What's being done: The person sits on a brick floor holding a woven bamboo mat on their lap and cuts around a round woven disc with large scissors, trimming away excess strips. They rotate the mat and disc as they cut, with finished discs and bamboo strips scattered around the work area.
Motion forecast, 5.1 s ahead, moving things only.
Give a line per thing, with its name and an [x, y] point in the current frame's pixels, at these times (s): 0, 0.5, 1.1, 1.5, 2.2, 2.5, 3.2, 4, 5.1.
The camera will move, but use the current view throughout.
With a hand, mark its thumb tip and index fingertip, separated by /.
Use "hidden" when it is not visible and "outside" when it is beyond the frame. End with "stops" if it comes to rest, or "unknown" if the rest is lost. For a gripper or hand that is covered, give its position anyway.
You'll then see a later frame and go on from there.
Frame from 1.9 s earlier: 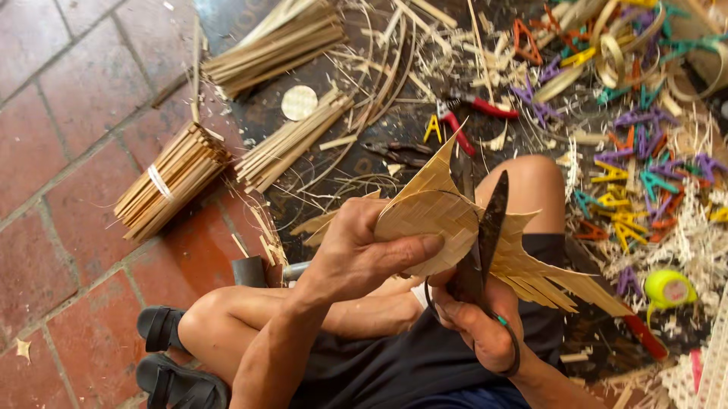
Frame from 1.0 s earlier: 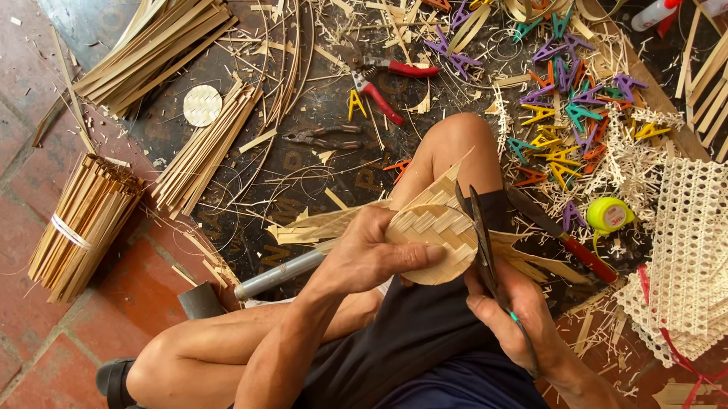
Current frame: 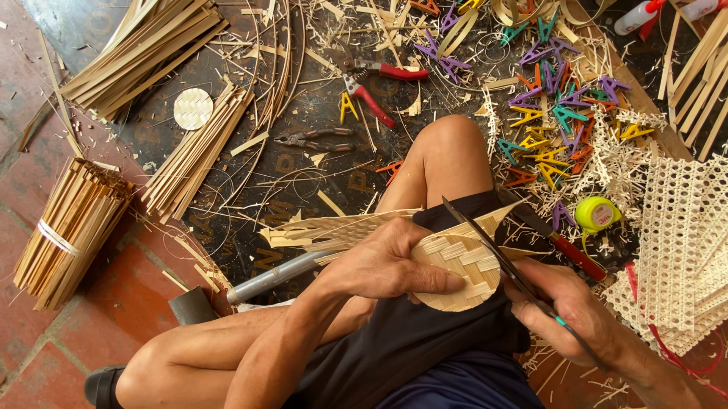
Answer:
large black scissors: [512, 273] [530, 289] [530, 294] [534, 296] [570, 314] [556, 320] [493, 283] [486, 249] [321, 285]
round woven bamboo template disc: [454, 272] [459, 294] [458, 303] [452, 312] [429, 264] [409, 272] [421, 276] [374, 260] [248, 313]
woven bamboo mat with fringed ends: [364, 229] [357, 236] [353, 241] [352, 242] [389, 241] [455, 239] [454, 214] [440, 170] [440, 170]
pale woven bamboo disc: hidden hidden hidden hidden hidden hidden hidden [394, 240] [254, 309]
left hand: [457, 286]/[461, 271] [458, 311]/[460, 289] [461, 322]/[460, 304] [456, 335]/[456, 309] [431, 277]/[432, 268] [413, 290]/[422, 264] [424, 296]/[434, 267] [379, 271]/[377, 244] [248, 310]/[257, 285]
right hand: [518, 308]/[502, 275] [542, 323]/[514, 272] [535, 323]/[504, 279] [539, 324]/[507, 291] [573, 366]/[556, 338] [525, 361]/[505, 322] [472, 304]/[463, 289] [410, 269]/[432, 238] [315, 325]/[298, 283]

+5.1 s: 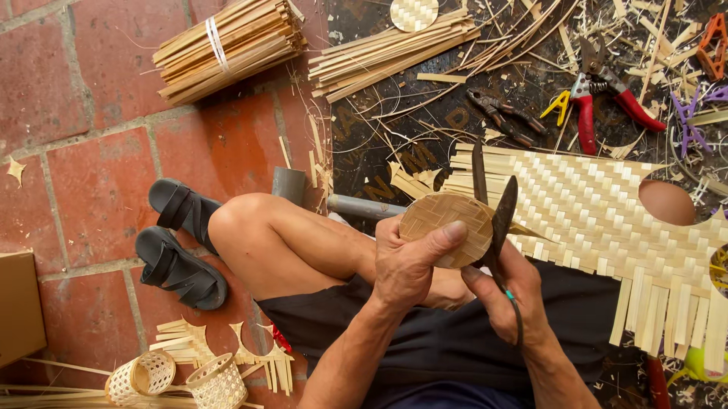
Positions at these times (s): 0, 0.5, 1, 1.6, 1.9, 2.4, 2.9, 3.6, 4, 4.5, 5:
large black scissors: [494, 244] [503, 255] [518, 261] [519, 263] [529, 268] [590, 169] [710, 174] [723, 229] outside outside outside
round woven bamboo template disc: [447, 229] [451, 240] [463, 246] [459, 247] [455, 248] [500, 190] [602, 184] [619, 238] [637, 266] [688, 322] outside
woven bamboo mat with fringed ends: [591, 216] [591, 216] [591, 216] [591, 216] [591, 216] [591, 216] [591, 216] [591, 216] [591, 216] [598, 230] outside
pale woven bamboo disc: [455, 229] hidden hidden hidden hidden hidden [470, 146] outside stops
left hand: [457, 228]/[464, 213] [464, 243]/[466, 223] [475, 249]/[478, 229] [471, 249]/[479, 231] [465, 253]/[470, 235] [459, 181]/[480, 187] [450, 137]/[461, 129] [466, 20]/[471, 26] [612, 107]/[635, 91] [722, 217]/[716, 200] outside
right hand: [469, 271]/[468, 229] [489, 284]/[487, 261] [502, 296]/[491, 241] [511, 294]/[498, 241] [520, 280]/[506, 253] [526, 199]/[544, 171] [647, 194]/[672, 167] [658, 240]/[674, 226] [679, 279]/[694, 254] outside outside

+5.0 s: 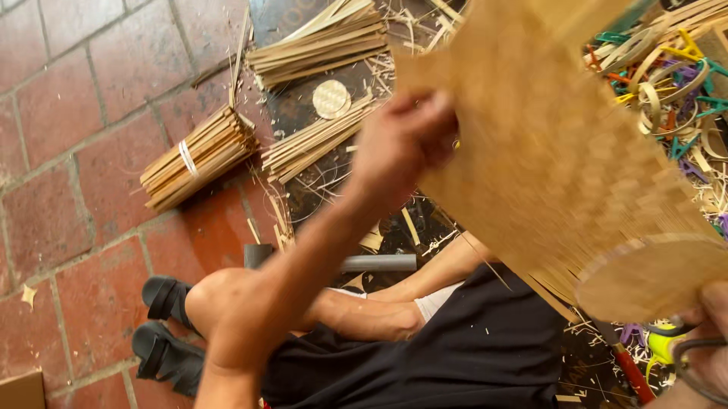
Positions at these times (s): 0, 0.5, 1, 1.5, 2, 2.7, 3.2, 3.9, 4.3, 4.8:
large black scissors: [696, 347] [515, 226] [479, 227] [483, 235] [474, 244] [450, 254] [431, 263] [398, 227] [393, 229] [391, 233]
round woven bamboo template disc: [651, 278] [470, 256] [457, 254] [464, 262] [459, 270] [323, 169] [304, 171] [333, 191] [329, 192] [343, 205]
woven bamboo mat with fringed ends: [557, 148] [511, 312] [532, 303] [540, 296] [551, 304] [369, 74] [343, 37] [379, 56] [380, 54] [393, 67]
left hand: [441, 102]/[452, 110] [450, 281]/[456, 281] [447, 284]/[453, 287] [418, 234]/[462, 242] [464, 271]/[472, 264] [322, 167]/[320, 151] [301, 176]/[304, 158] [328, 198]/[334, 180] [322, 196]/[323, 177] [337, 207]/[342, 191]
right hand: [678, 298]/[703, 275] [489, 241]/[502, 217] [470, 250]/[487, 218] [476, 256]/[489, 225] [479, 268]/[484, 231] [445, 249]/[455, 216] [415, 282]/[420, 238] [389, 267]/[390, 228] [386, 268]/[388, 220] [379, 271]/[382, 218]

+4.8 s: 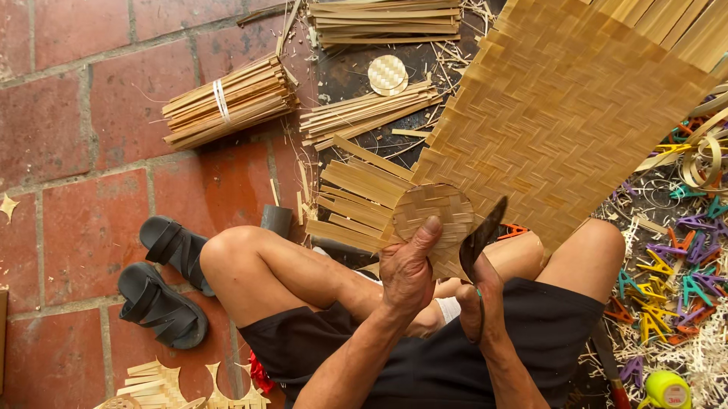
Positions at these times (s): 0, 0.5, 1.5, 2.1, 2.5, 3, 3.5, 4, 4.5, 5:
large black scissors: [473, 256] [468, 261] [453, 276] [461, 287] [463, 290] [461, 289] [460, 293] [471, 297] [483, 299] [493, 305]
round woven bamboo template disc: [433, 218] [431, 226] [414, 240] [417, 247] [412, 256] [415, 260] [411, 260] [418, 267] [426, 278] [431, 279]
woven bamboo mat with fringed ends: [557, 119] [568, 140] [553, 186] [564, 216] [558, 226] [562, 222] [563, 243] [574, 262] [573, 279] [570, 289]
left hand: [430, 220]/[432, 204] [426, 231]/[430, 212] [413, 248]/[418, 233] [413, 254]/[418, 238] [408, 262]/[413, 250] [411, 265]/[416, 255] [406, 264]/[411, 252] [409, 273]/[415, 259] [417, 284]/[423, 266] [422, 285]/[429, 267]
right hand: [468, 292]/[454, 236] [469, 302]/[449, 264] [460, 313]/[427, 280] [468, 330]/[438, 293] [499, 338]/[434, 297] [477, 333]/[438, 298] [479, 336]/[440, 308] [488, 342]/[450, 308] [505, 352]/[470, 299] [503, 348]/[480, 302]

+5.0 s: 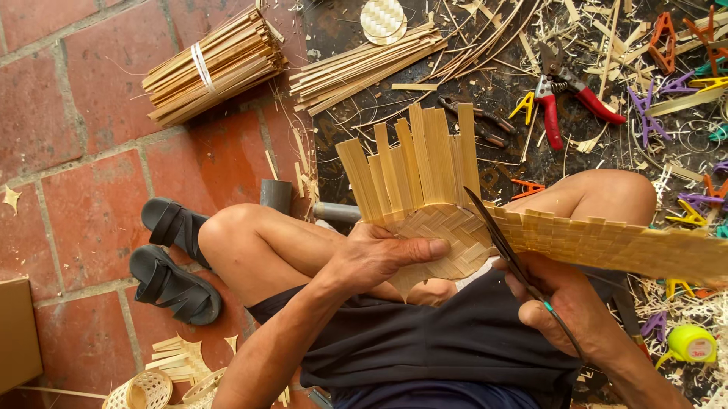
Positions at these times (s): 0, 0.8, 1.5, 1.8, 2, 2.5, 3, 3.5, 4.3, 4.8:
large black scissors: [514, 264] [542, 274] [539, 265] [540, 264] [541, 261] [537, 254] [528, 249] [534, 224] [561, 169] [555, 198]
round woven bamboo template disc: [448, 241] [470, 248] [470, 249] [469, 255] [471, 259] [461, 258] [448, 252] [420, 238] [446, 220] [438, 182]
woven bamboo mat with fringed ends: [603, 244] [614, 240] [599, 222] [605, 223] [602, 226] [566, 199] [536, 207] [496, 188] [506, 162] [506, 162]
woven bamboo piece with pointed corners: hidden hidden hidden hidden hidden hidden hidden [397, 218] [444, 202] [440, 161]
left hand: [439, 249]/[445, 228] [461, 249]/[471, 237] [464, 252]/[480, 230] [459, 256]/[475, 235] [461, 260]/[479, 240] [451, 264]/[468, 238] [437, 258]/[454, 242] [407, 239]/[419, 226] [367, 162]/[431, 188] [445, 183]/[449, 171]
right hand: [527, 308]/[499, 260] [562, 317]/[524, 272] [560, 304]/[525, 271] [557, 303]/[534, 277] [568, 301]/[531, 263] [555, 302]/[535, 235] [552, 291]/[520, 244] [577, 272]/[544, 215] [478, 220]/[496, 185] [456, 198]/[482, 189]

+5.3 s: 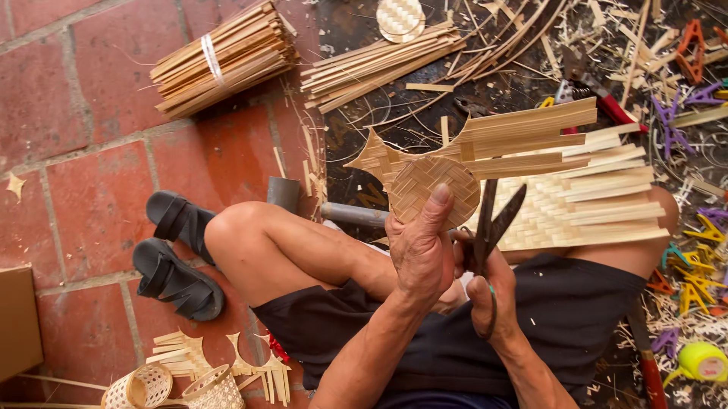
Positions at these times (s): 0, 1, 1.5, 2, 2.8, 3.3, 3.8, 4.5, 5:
large black scissors: [482, 244] [490, 247] [492, 249] [496, 253] [497, 254] [498, 261] [508, 273] [503, 275] [499, 274]
round woven bamboo template disc: [433, 194] [451, 211] [447, 219] [448, 232] [444, 242] [442, 250] [444, 265] [436, 272] [432, 274]
woven bamboo piece with pointed corners: [436, 173] [451, 189] [447, 199] [442, 209] [440, 218] [443, 227] [450, 240] [447, 253] [443, 263]
left hand: [441, 195]/[436, 173] [459, 211]/[462, 197] [459, 222]/[462, 206] [459, 237]/[465, 219] [453, 251]/[463, 232] [451, 260]/[459, 248] [454, 273]/[463, 262] [446, 284]/[449, 278] [441, 288]/[436, 284]
right hand: [477, 283]/[460, 238] [483, 280]/[465, 250] [487, 286]/[473, 261] [501, 298]/[478, 263] [499, 295]/[485, 273] [496, 296]/[485, 265] [503, 307]/[494, 273] [502, 303]/[491, 268] [497, 303]/[495, 273]

